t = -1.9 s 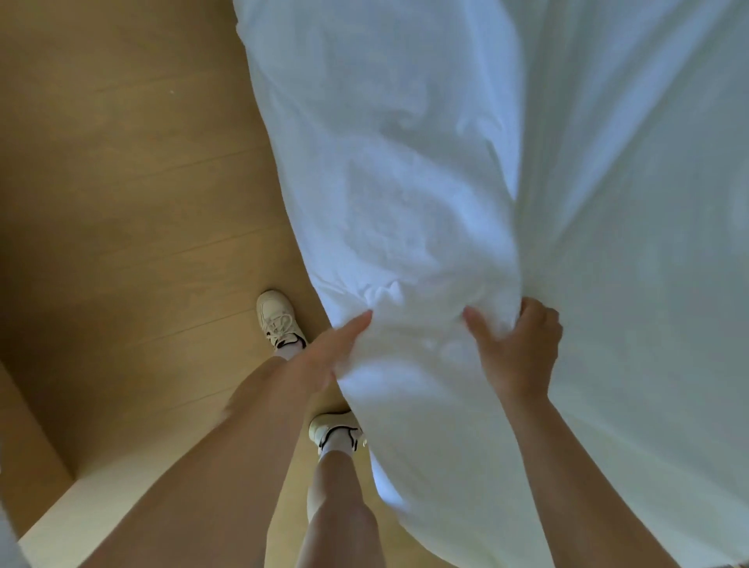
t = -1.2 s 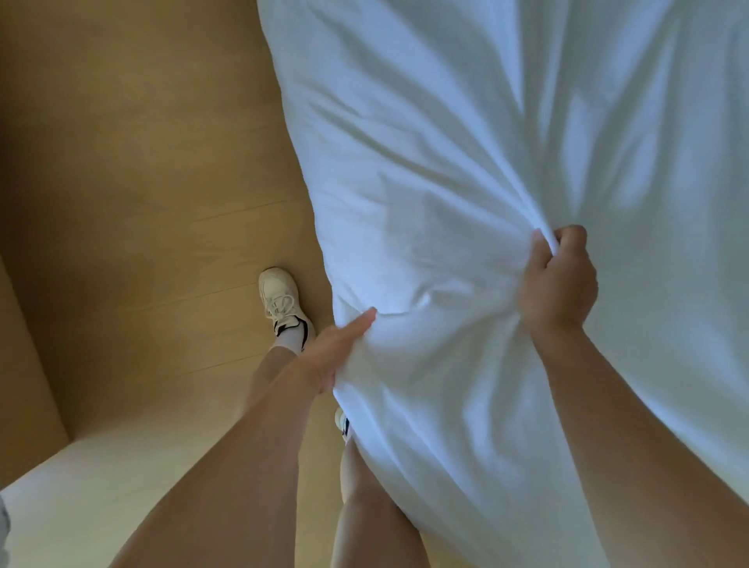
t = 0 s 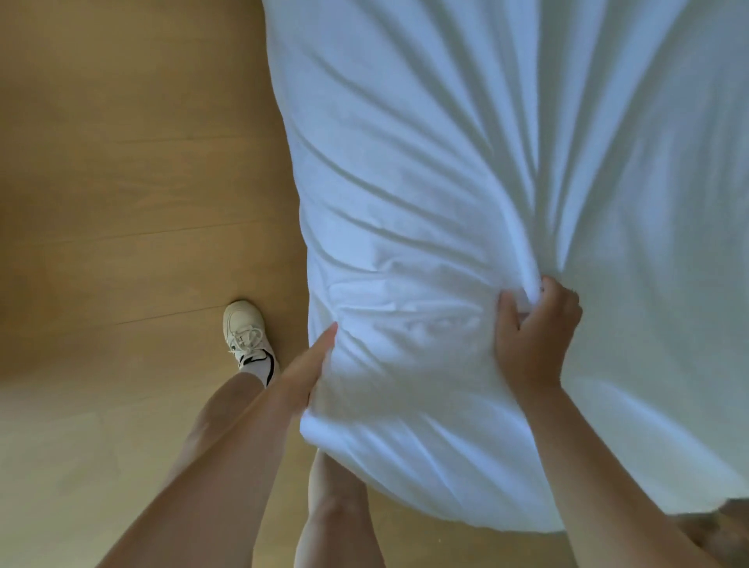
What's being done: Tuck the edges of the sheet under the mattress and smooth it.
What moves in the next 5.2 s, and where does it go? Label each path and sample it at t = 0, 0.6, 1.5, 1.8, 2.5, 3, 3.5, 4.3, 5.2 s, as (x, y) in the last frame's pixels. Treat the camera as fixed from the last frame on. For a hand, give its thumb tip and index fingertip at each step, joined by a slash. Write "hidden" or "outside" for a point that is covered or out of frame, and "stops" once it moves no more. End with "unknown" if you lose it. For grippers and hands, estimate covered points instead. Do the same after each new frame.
white bed sheet: (527, 234) (538, 346) (508, 371) (524, 352) (561, 373) (567, 393) (624, 391) (691, 333) outside
left hand: (343, 324)/(355, 344) (382, 481)/(364, 437) (348, 507)/(327, 490) (363, 461)/(332, 467) (384, 495)/(386, 489) (443, 508)/(455, 473) (443, 507)/(442, 499) (617, 488)/(619, 494) outside
right hand: (508, 294)/(534, 288) (472, 404)/(483, 414) (558, 418)/(565, 401) (506, 420)/(524, 400) (529, 481)/(537, 480) (574, 508)/(590, 471) (655, 513)/(681, 501) (715, 428)/(729, 413) outside

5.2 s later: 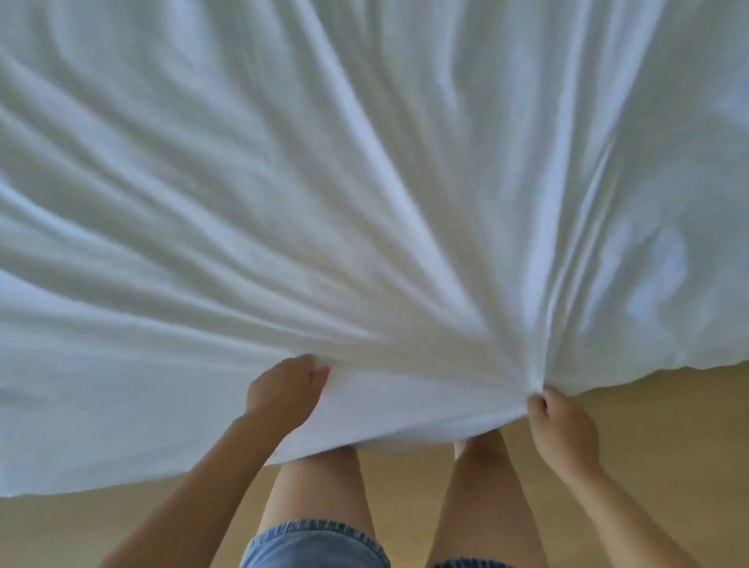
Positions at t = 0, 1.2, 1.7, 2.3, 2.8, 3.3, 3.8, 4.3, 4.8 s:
white bed sheet: (363, 211) (591, 175) outside outside outside outside outside outside outside
left hand: (322, 357)/(308, 374) outside/(734, 258) outside outside outside outside outside outside outside
right hand: (533, 391)/(543, 418) outside outside outside outside outside outside outside outside

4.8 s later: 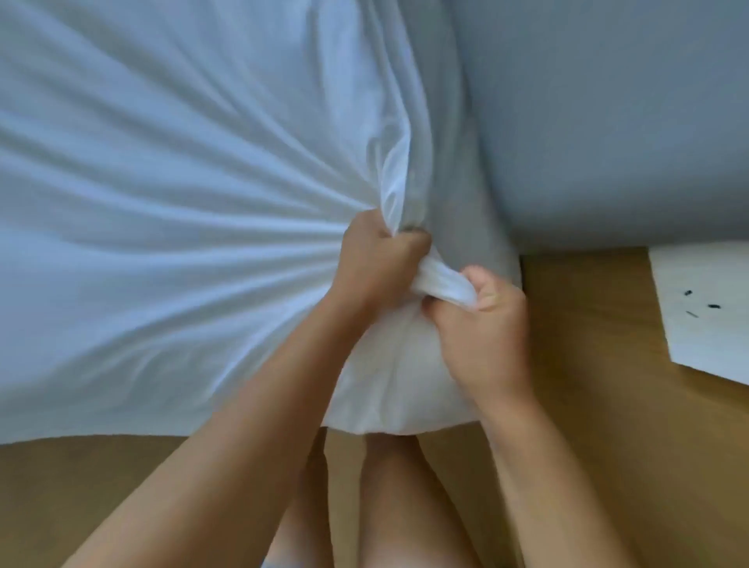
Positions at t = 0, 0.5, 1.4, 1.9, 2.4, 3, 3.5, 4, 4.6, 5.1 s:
white bed sheet: (211, 211) (283, 253) (245, 255) (246, 267) (234, 285) (144, 257) (57, 291) outside outside outside
left hand: (416, 242)/(406, 262) (478, 287)/(464, 270) (309, 396)/(297, 382) (255, 411)/(262, 376) (297, 420)/(301, 385) (185, 414)/(204, 386) (96, 379)/(104, 375) (28, 487)/(53, 430) outside/(4, 436) outside
right hand: (429, 299)/(451, 317) (490, 295)/(518, 312) (372, 407)/(336, 373) (375, 420)/(370, 414) (322, 412)/(326, 411) (174, 433)/(200, 407) (142, 425)/(157, 412) (149, 459)/(153, 446) (51, 461)/(70, 456) (10, 487)/(28, 497)

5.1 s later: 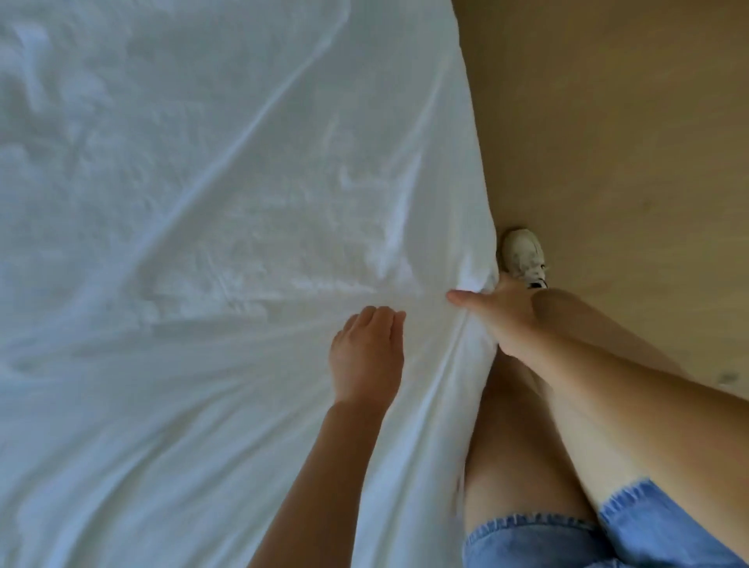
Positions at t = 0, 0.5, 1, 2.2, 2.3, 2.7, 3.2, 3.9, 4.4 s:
white bed sheet: (234, 263) (252, 368) (262, 444) (314, 501) (324, 524) (322, 507) (342, 557) (366, 492) (367, 512)
left hand: (391, 315)/(387, 337) (387, 381)/(383, 379) (395, 444)/(369, 424) (433, 502)/(424, 495) (424, 521)/(408, 506) (435, 527)/(422, 520) outside/(437, 567) (472, 524)/(470, 521) outside/(449, 545)
right hand: (446, 291)/(466, 278) (423, 382)/(416, 357) (425, 425)/(422, 396) (446, 484)/(436, 461) (427, 495)/(423, 488) (453, 449)/(455, 441) (459, 483)/(456, 462) (500, 443)/(489, 438) (463, 417)/(462, 425)

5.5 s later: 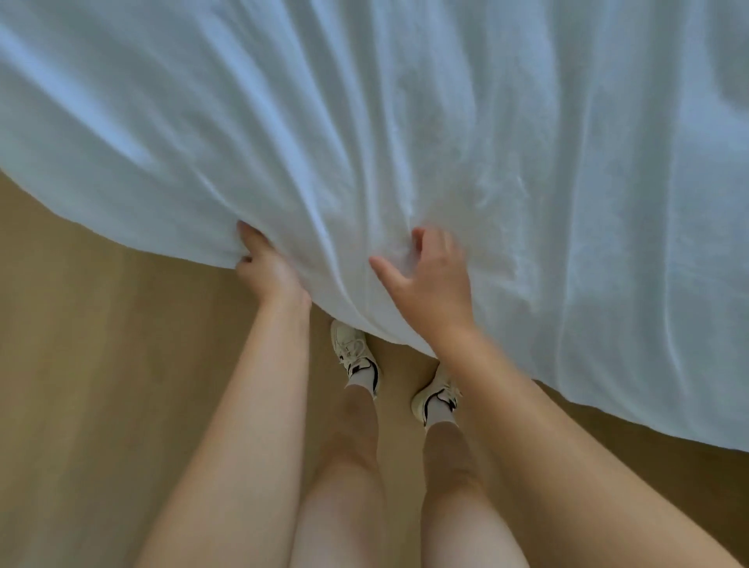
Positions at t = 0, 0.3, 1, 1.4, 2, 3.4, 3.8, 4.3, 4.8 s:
white bed sheet: (421, 164) (359, 138) (209, 76) (215, 27) outside outside outside outside outside
left hand: (243, 218)/(275, 227) (169, 290)/(179, 278) (36, 226)/(64, 220) (22, 161)/(91, 187) outside outside outside outside outside
right hand: (371, 258)/(409, 240) (304, 196)/(347, 200) (172, 188)/(196, 192) (144, 179)/(150, 169) outside/(23, 21) (97, 94)/(128, 33) (87, 4)/outside outside outside

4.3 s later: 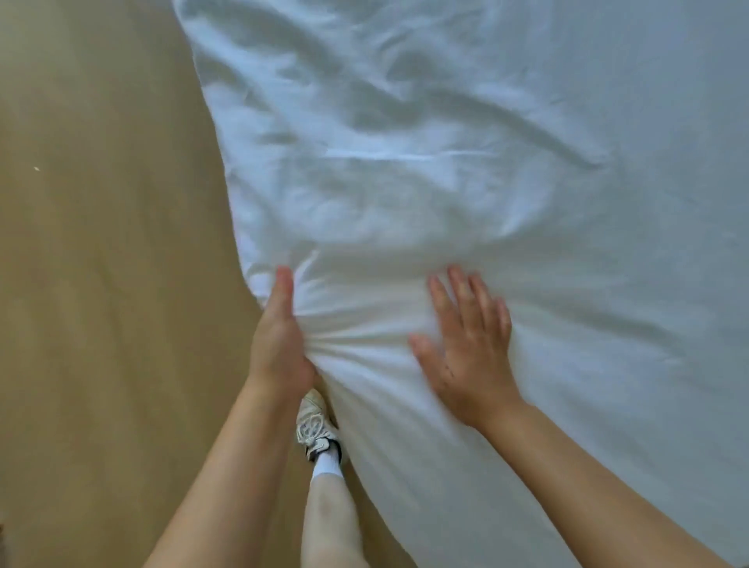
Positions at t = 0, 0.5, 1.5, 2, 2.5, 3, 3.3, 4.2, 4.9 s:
white bed sheet: (491, 246) (511, 157) outside outside outside outside outside (649, 379) (552, 364)
left hand: (293, 268)/(328, 272) (386, 158)/(382, 104) outside outside (637, 373)/(740, 342) (711, 499)/outside (721, 503)/(712, 496) outside/(601, 551) outside
right hand: (413, 333)/(428, 275) (413, 243)/(444, 207) outside outside outside outside/(741, 525) outside (593, 555)/(561, 529) outside

